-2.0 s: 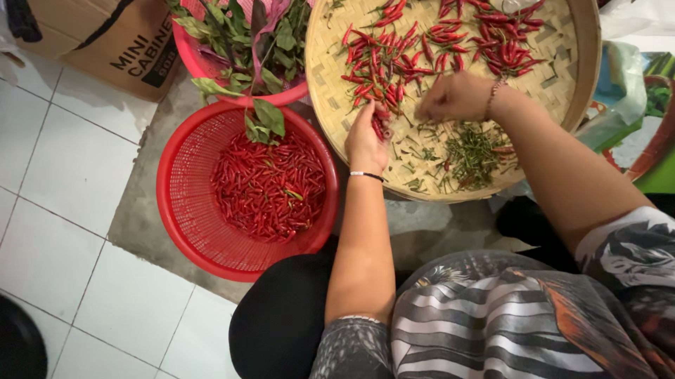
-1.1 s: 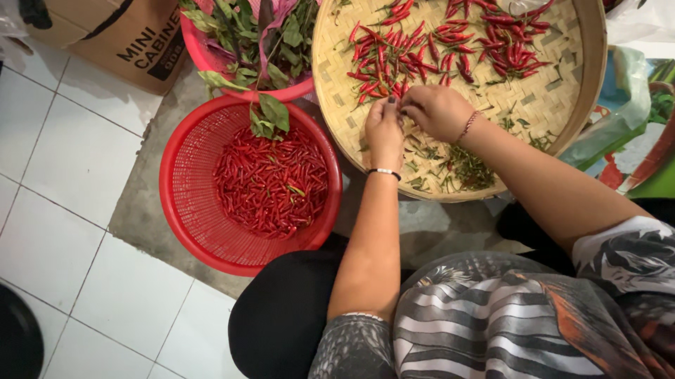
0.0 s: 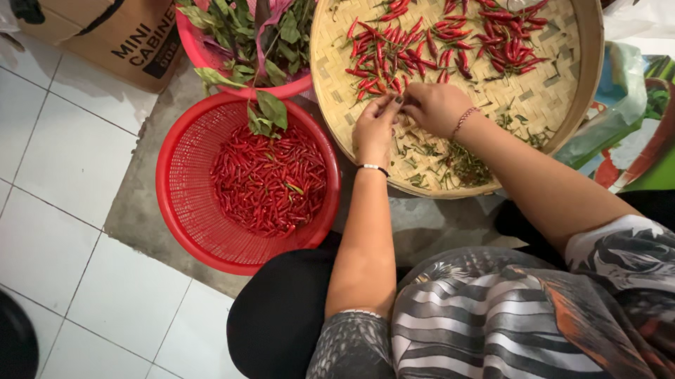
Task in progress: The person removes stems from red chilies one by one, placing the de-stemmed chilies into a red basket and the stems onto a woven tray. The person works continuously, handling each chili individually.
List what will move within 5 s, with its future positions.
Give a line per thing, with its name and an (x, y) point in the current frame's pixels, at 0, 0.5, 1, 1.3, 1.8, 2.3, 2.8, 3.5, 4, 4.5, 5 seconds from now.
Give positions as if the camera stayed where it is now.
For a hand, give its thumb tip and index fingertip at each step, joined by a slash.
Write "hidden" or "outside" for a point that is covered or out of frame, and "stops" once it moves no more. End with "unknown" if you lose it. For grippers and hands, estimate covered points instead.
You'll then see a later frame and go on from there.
handful of red chilies: hidden hidden (388, 121) (400, 121) (401, 121) (403, 122) (397, 106) hidden hidden (404, 125) (389, 113)
left hand: (397, 103)/(396, 100) (395, 98)/(396, 99) (383, 100)/(386, 92) (399, 95)/(398, 100) (415, 102)/(415, 108) (403, 103)/(404, 97) (412, 96)/(411, 92) (414, 109)/(411, 102) (416, 104)/(420, 101) (404, 100)/(405, 95) (382, 93)/(387, 98)
right hand: (408, 108)/(412, 101) (409, 125)/(417, 126) (415, 86)/(417, 85) (412, 100)/(413, 94) (443, 127)/(440, 127) (433, 103)/(434, 98) (431, 107)/(441, 106) (429, 90)/(433, 90) (427, 98)/(424, 105) (426, 90)/(432, 86) (417, 110)/(431, 106)

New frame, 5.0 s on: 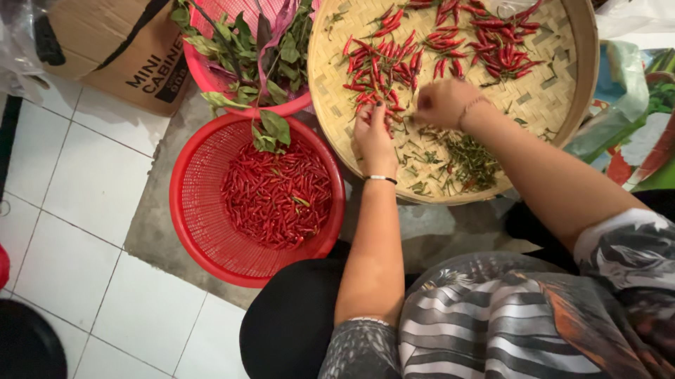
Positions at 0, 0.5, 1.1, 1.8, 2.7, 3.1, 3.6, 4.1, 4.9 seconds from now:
red chili: hidden hidden (433, 93) (420, 92) (421, 98) (392, 115) (390, 127) hidden hidden
left hand: (379, 104)/(384, 109) (392, 108)/(391, 105) (379, 103)/(387, 111) (374, 123)/(349, 103) (399, 125)/(399, 118) (394, 114)/(395, 114) (383, 120)/(387, 120) (403, 119)/(401, 114) (387, 116)/(388, 111)
right hand: (415, 118)/(429, 113) (420, 78)/(424, 74) (432, 129)/(429, 127) (425, 110)/(430, 104) (436, 98)/(438, 96) (409, 118)/(413, 115) (425, 103)/(424, 91) (414, 102)/(413, 95) (454, 90)/(453, 86)

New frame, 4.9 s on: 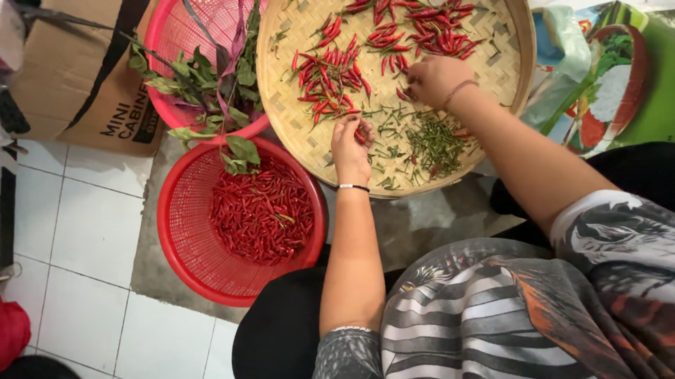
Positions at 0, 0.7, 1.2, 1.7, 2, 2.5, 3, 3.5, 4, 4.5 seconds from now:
red chili: (402, 95) (384, 112) (382, 133) (367, 137) hidden hidden hidden hidden hidden hidden
red chili: hidden hidden hidden (394, 102) (372, 115) (365, 138) hidden hidden hidden hidden
left hand: (354, 120)/(354, 115) (383, 115)/(388, 113) (375, 119)/(381, 116) (358, 119)/(367, 121) (369, 119)/(370, 114) (359, 123)/(362, 116) (381, 119)/(379, 111) (353, 116)/(353, 116) (259, 185)/(234, 197) (342, 129)/(341, 121)
right hand: (414, 84)/(413, 80) (387, 96)/(388, 104) (392, 77)/(391, 81) (409, 94)/(406, 89) (382, 109)/(382, 106) (394, 110)/(387, 104) (383, 106)/(379, 102) (370, 91)/(367, 85) (381, 113)/(379, 109) (349, 125)/(347, 120)

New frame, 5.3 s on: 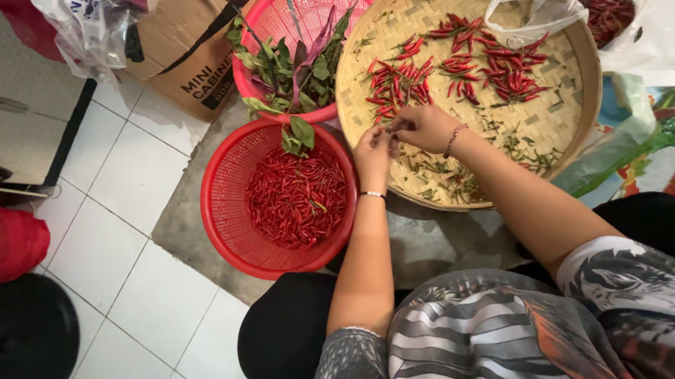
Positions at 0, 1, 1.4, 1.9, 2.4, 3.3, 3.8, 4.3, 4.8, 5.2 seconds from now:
red chili: hidden (433, 120) (423, 123) (421, 123) (399, 129) (396, 138) hidden hidden hidden hidden
red chili: hidden hidden hidden hidden hidden hidden hidden (417, 100) (400, 118) (382, 133)
left hand: (388, 131)/(386, 126) (358, 125)/(344, 110) (400, 137)/(399, 129) (425, 129)/(423, 124) (406, 130)/(404, 123) (392, 129)/(395, 124) (400, 125)/(398, 121) (388, 123)/(388, 121) (397, 121)/(398, 118) (376, 120)/(380, 117)
right hand: (401, 135)/(398, 128) (446, 110)/(441, 107) (427, 134)/(423, 132) (430, 118)/(430, 115) (445, 117)/(441, 114) (424, 111)/(430, 108) (412, 124)/(415, 123) (424, 113)/(420, 108) (410, 119)/(413, 114) (416, 126)/(406, 122)

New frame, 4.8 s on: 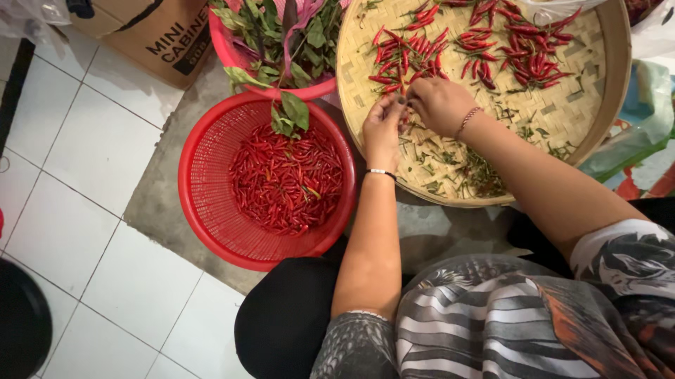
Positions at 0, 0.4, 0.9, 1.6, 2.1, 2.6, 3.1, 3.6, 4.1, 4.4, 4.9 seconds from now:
red chili: (402, 99) (381, 114) (392, 125) hidden hidden hidden hidden hidden hidden hidden hidden
red chili: hidden hidden hidden hidden hidden (394, 91) (392, 96) (365, 112) hidden hidden hidden
left hand: (398, 102)/(398, 98) (375, 100)/(379, 97) (386, 99)/(388, 101) (369, 102)/(370, 97) (382, 103)/(384, 101) (322, 113)/(290, 111) (387, 109)/(388, 102) (359, 104)/(357, 97) (407, 103)/(402, 98) (418, 116)/(411, 107) (420, 99)/(425, 97)
right hand: (414, 100)/(416, 95) (419, 108)/(408, 103) (403, 104)/(402, 99) (399, 91)/(398, 84) (397, 87)/(400, 81) (408, 91)/(411, 88) (402, 94)/(403, 102) (387, 97)/(386, 95) (410, 93)/(409, 95) (418, 106)/(418, 111) (432, 91)/(431, 88)

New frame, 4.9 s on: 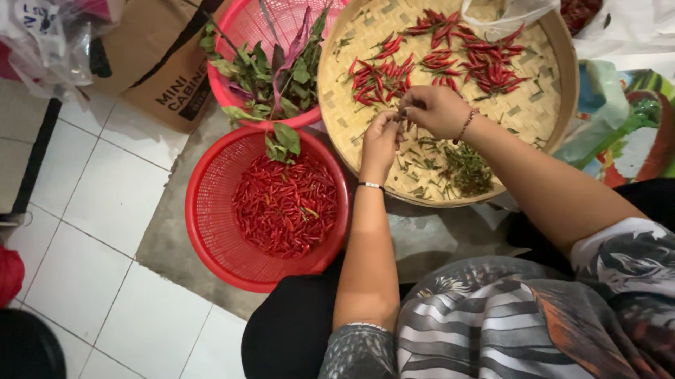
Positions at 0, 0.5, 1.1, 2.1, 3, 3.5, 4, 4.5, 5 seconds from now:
red chili: hidden hidden hidden (475, 78) (365, 119) hidden hidden hidden hidden
left hand: (398, 119)/(403, 117) (402, 119)/(408, 116) (277, 174)/(283, 182) (462, 97)/(465, 94) (348, 115)/(343, 106) (374, 116)/(375, 112) (401, 119)/(400, 118) (372, 117)/(372, 112) (410, 121)/(413, 115)
right hand: (407, 112)/(406, 109) (412, 107)/(410, 99) (460, 94)/(458, 78) (494, 92)/(492, 76) (427, 140)/(429, 133) (412, 95)/(415, 88) (409, 102)/(409, 111) (427, 124)/(425, 117) (430, 107)/(430, 103)

